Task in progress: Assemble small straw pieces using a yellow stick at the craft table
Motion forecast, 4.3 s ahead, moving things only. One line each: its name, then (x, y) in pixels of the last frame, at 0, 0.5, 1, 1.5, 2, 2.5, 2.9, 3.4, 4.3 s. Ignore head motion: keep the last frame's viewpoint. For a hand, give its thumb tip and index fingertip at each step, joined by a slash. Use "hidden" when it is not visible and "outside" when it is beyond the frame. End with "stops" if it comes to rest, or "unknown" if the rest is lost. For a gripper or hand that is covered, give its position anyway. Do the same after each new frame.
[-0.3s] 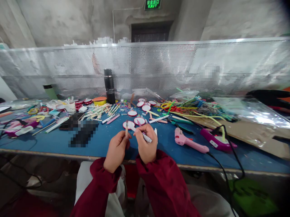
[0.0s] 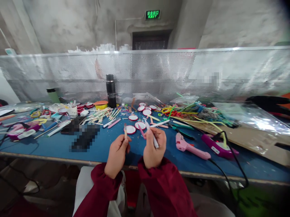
white marker with grey end: (152, 136) (139, 150) (136, 147) (147, 141) (148, 124) (146, 132) stops
white marker with purple end: (160, 124) (160, 124) (160, 124) (160, 124) (160, 124) (160, 124) (160, 124) (159, 120) (146, 143)
right hand: (151, 131)/(149, 130) (133, 148)/(130, 148) (134, 153)/(130, 144) (139, 148)/(139, 134) (152, 133)/(146, 130) (148, 136)/(144, 131) (164, 122)/(164, 122) (157, 114)/(159, 115) (140, 136)/(140, 138)

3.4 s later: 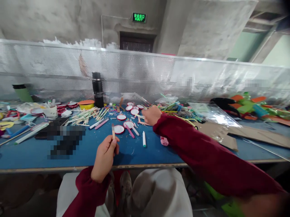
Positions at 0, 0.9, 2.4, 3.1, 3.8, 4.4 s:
white marker with purple end: (146, 118) (135, 141) (129, 145) (132, 144) (154, 108) hidden
right hand: (144, 112)/(146, 113) (129, 135)/(129, 137) (124, 139)/(124, 142) (126, 137)/(125, 140) (152, 112)/(149, 113) (146, 130)/(144, 131)

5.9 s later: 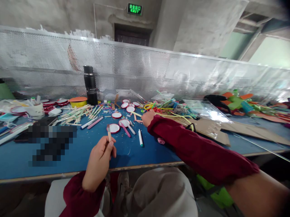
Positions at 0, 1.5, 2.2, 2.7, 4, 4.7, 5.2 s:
wooden craft stick: (109, 134) (112, 135) (112, 134) (112, 134) (110, 134) (110, 133) (92, 135)
pale pink marker: (140, 121) (132, 146) (129, 145) (129, 146) (131, 145) (143, 126) hidden
left hand: (113, 140)/(115, 143) (116, 141)/(117, 143) (116, 141)/(118, 142) (116, 141)/(118, 142) (115, 139)/(116, 141) (113, 138)/(116, 140) (95, 137)/(103, 141)
right hand: (143, 120)/(144, 121) (127, 140)/(125, 143) (124, 139)/(122, 143) (124, 139)/(122, 143) (126, 137)/(123, 139) (143, 122)/(141, 121) (82, 98)/(83, 100)

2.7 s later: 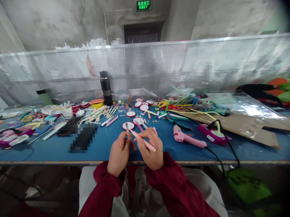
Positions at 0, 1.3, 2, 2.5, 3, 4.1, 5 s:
wooden craft stick: (128, 131) (126, 131) (126, 130) (111, 131) (64, 121) (103, 129) (122, 131)
pale pink marker: (145, 142) (146, 140) (158, 124) hidden hidden (160, 124) (160, 124)
yellow marker: hidden hidden hidden hidden hidden (142, 159) (147, 153)
left hand: (131, 137)/(133, 139) (130, 136)/(132, 138) (129, 135)/(131, 137) (114, 133)/(121, 137) (33, 104)/(58, 109) (109, 128)/(115, 134) unknown
right hand: (139, 136)/(138, 139) (141, 133)/(138, 135) (157, 121)/(156, 119) (101, 101)/(102, 102) (54, 109)/(57, 104) (124, 146)/(132, 146) (144, 154)/(147, 158)

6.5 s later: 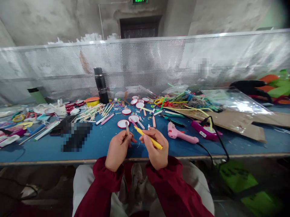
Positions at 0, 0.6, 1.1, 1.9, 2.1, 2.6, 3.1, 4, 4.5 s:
yellow marker: (150, 139) (142, 141) (142, 141) (142, 140) (142, 141) (141, 141) (144, 140) stops
right hand: (145, 135)/(143, 134) (140, 137)/(138, 140) (140, 137)/(138, 140) (140, 137)/(138, 140) (140, 137)/(138, 140) (139, 138)/(138, 140) (141, 137)/(140, 140) (140, 137)/(136, 134) (141, 136)/(139, 137)

